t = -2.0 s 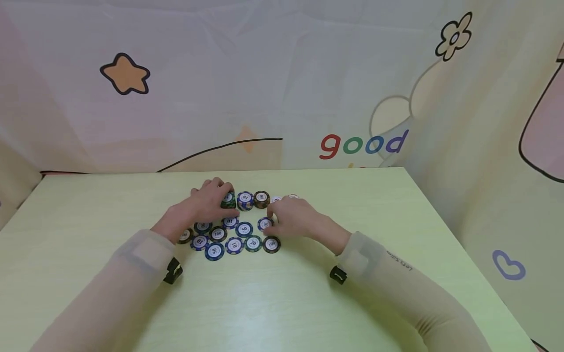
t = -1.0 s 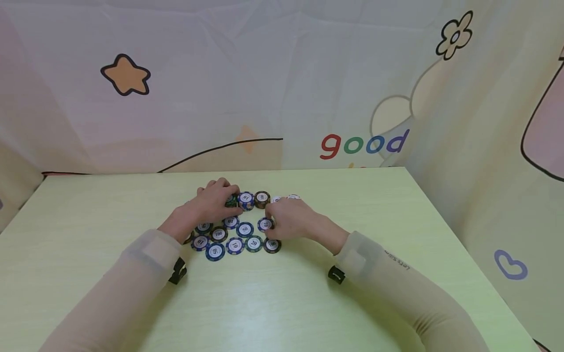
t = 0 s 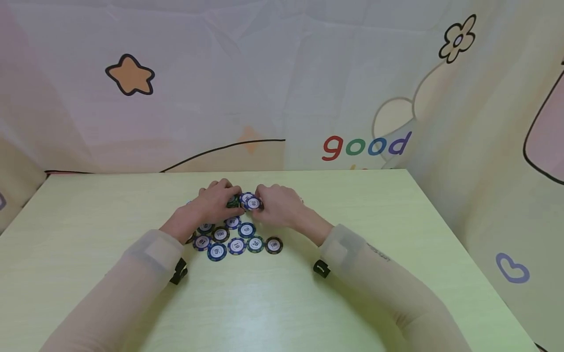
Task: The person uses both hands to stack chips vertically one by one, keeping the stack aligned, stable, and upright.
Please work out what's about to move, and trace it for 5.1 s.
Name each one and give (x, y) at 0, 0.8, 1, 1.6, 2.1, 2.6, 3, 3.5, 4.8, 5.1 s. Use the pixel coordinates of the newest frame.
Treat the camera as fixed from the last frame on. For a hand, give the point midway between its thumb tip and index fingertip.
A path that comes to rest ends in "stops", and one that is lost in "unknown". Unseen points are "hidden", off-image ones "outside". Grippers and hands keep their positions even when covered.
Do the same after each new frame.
left hand: (247, 201) (247, 200) (247, 200) (247, 200) (247, 200) (247, 201) (247, 202) (253, 199) (262, 200) (262, 199)
right hand: (260, 205) (258, 201) (259, 201) (258, 200) (256, 199) (257, 198) (262, 201) (271, 223) (276, 243) (277, 243)

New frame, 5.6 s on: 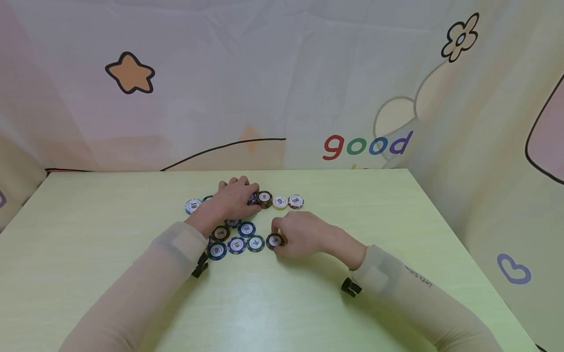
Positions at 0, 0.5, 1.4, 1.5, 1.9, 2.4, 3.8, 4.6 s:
black poker chip: (275, 241) (273, 218) (267, 199) stops
right hand: (279, 239) (276, 218) (272, 200) (271, 200) (272, 199) (272, 198) (271, 213) (262, 234)

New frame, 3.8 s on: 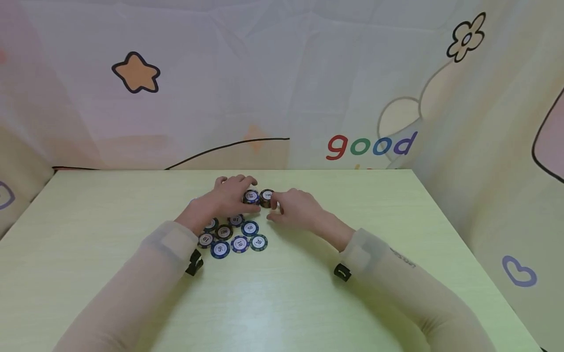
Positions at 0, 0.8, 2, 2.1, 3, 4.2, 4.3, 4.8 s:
green poker chip: (258, 242) (258, 242) (261, 240) (262, 237) (248, 209) (235, 196) stops
left hand: (261, 195) (241, 196) (235, 199) stops
right hand: (274, 212) (265, 233) (265, 238) (266, 236) (252, 208) (241, 198) stops

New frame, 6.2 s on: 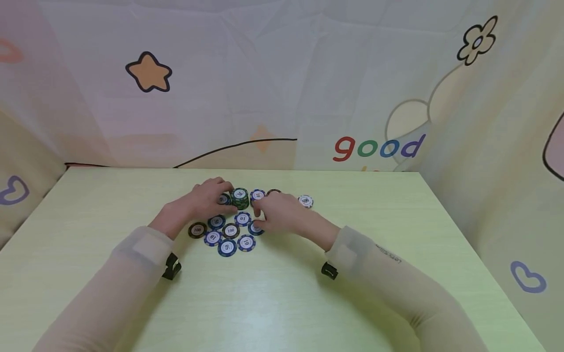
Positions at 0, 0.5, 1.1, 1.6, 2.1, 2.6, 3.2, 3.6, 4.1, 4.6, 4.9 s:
blue poker chip: (256, 228) (256, 228) (256, 227) (257, 226) (252, 221) (233, 213) (225, 209) (223, 204) (222, 202) stops
left hand: (240, 199) (232, 196) (227, 200) (224, 201) stops
right hand: (259, 219) (260, 226) (261, 226) (262, 225) (257, 220) (239, 213) (233, 209) (231, 206) (233, 206) (232, 203) (232, 201)

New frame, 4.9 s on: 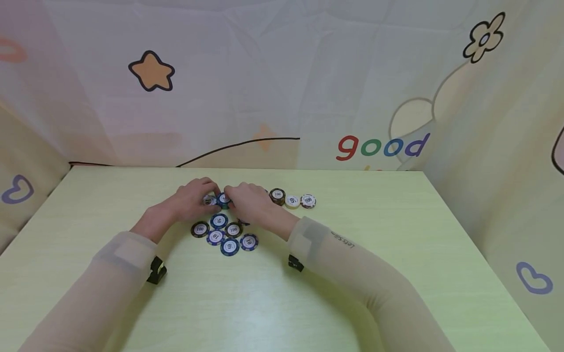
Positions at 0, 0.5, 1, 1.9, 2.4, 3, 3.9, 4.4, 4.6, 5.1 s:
purple poker chip: (249, 242) (249, 242) (249, 242) (249, 242) (249, 242) (249, 242) (249, 243) (252, 241) (255, 231) (255, 207)
left hand: (224, 201) (225, 201) (225, 201) (227, 200) (232, 198) (244, 220) (254, 242) (256, 238) (260, 229) (260, 205)
right hand: (234, 200) (235, 200) (234, 201) (254, 195) (266, 196) stops

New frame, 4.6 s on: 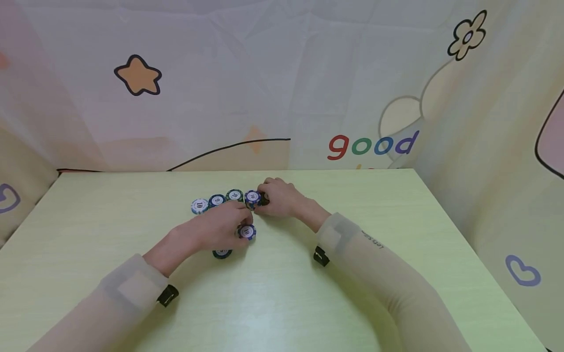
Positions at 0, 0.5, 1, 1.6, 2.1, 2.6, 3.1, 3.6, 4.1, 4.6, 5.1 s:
purple poker chip: (248, 233) (247, 209) (249, 201) (252, 198) stops
left hand: (252, 231) (252, 206) (253, 200) (255, 197) (256, 198) (256, 197) (256, 197) (256, 196) (249, 209) (243, 224) (251, 225)

